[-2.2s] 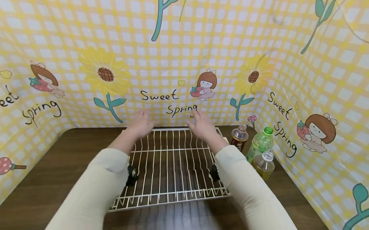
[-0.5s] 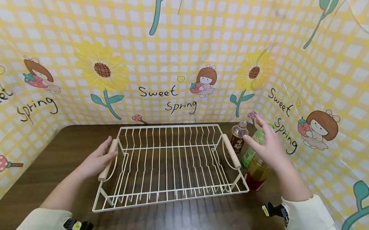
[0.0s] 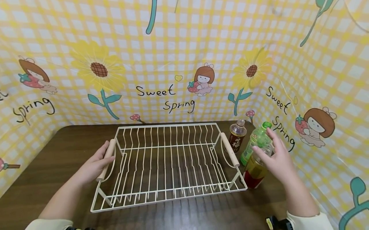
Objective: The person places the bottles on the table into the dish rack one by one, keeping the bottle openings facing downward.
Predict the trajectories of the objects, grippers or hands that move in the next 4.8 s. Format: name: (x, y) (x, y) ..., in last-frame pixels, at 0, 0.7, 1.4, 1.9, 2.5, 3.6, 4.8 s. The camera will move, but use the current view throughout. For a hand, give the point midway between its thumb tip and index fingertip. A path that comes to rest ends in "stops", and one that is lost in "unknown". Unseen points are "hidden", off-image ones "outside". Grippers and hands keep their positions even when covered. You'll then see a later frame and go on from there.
plastic bottle with red and yellow label: (257, 169) (257, 169) (259, 168) (257, 167) (251, 157) (237, 138) (204, 134)
right hand: (253, 136) (254, 151) (254, 159) (252, 157) (247, 146) (229, 126) (192, 125)

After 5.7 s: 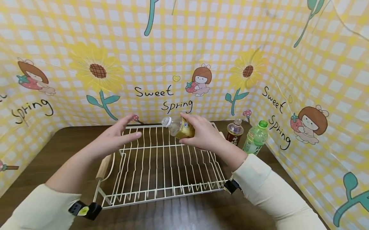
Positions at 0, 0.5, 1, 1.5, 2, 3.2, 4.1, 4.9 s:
plastic bottle with red and yellow label: (186, 130) (178, 128) (175, 132) (173, 134) (167, 128) (163, 113) (165, 120) (157, 123)
left hand: (132, 122) (155, 122) (160, 127) (161, 130) (154, 124) (143, 117) (154, 131) (110, 137)
right hand: (174, 127) (165, 127) (162, 133) (161, 134) (162, 125) (174, 117) (169, 114) (158, 114)

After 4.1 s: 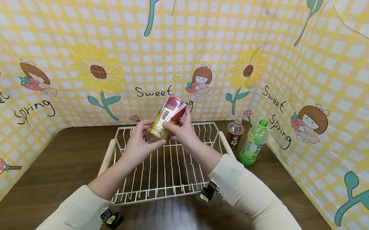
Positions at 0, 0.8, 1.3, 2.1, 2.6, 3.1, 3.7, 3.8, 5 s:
plastic bottle with red and yellow label: (165, 119) (157, 123) (150, 128) (147, 137) (147, 140) stops
left hand: (154, 131) (111, 137) (109, 144) stops
right hand: (169, 114) (158, 114) (149, 119) (145, 128) (145, 131) (146, 132) (155, 121) (157, 119) (208, 109)

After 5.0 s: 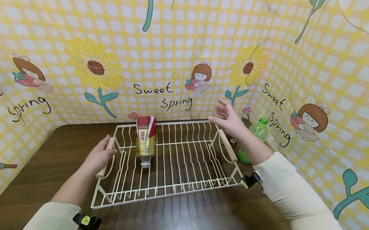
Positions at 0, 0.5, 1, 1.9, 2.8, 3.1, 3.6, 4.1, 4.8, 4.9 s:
green plastic tea bottle: (254, 141) (254, 141) (254, 141) (253, 141) (255, 140) (256, 136) (251, 130) (241, 124) (224, 118) (221, 117)
right hand: (208, 108) (230, 110) (253, 114) (253, 133) (253, 133) (252, 130) (245, 122) (234, 116) (215, 110) (211, 110)

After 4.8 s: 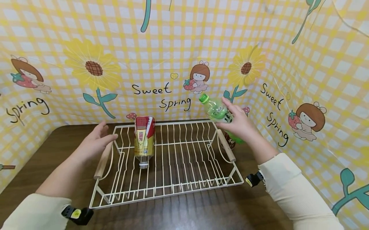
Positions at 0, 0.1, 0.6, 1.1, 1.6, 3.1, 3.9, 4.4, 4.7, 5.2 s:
green plastic tea bottle: (222, 118) (219, 117) (201, 120) (188, 129) (181, 140) (172, 126) (173, 117) (175, 118) stops
left hand: (107, 125) (111, 122) (136, 117) (155, 121) (162, 133) (149, 128) (150, 126) (157, 131) (159, 134) (160, 135)
right hand: (213, 111) (209, 110) (189, 114) (176, 127) (170, 139) (175, 125) (178, 124) (176, 121) stops

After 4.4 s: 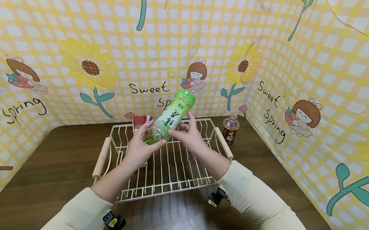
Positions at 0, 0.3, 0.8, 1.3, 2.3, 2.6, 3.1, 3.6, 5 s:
green plastic tea bottle: (172, 116) (172, 117) (173, 116) (174, 114) (172, 124) (171, 127) (172, 131) stops
left hand: (154, 130) (157, 132) (157, 134) (138, 130) (104, 143) stops
right hand: (173, 119) (172, 119) (171, 118) (172, 113) (169, 121) (167, 123) (167, 126) (166, 127) (174, 118)

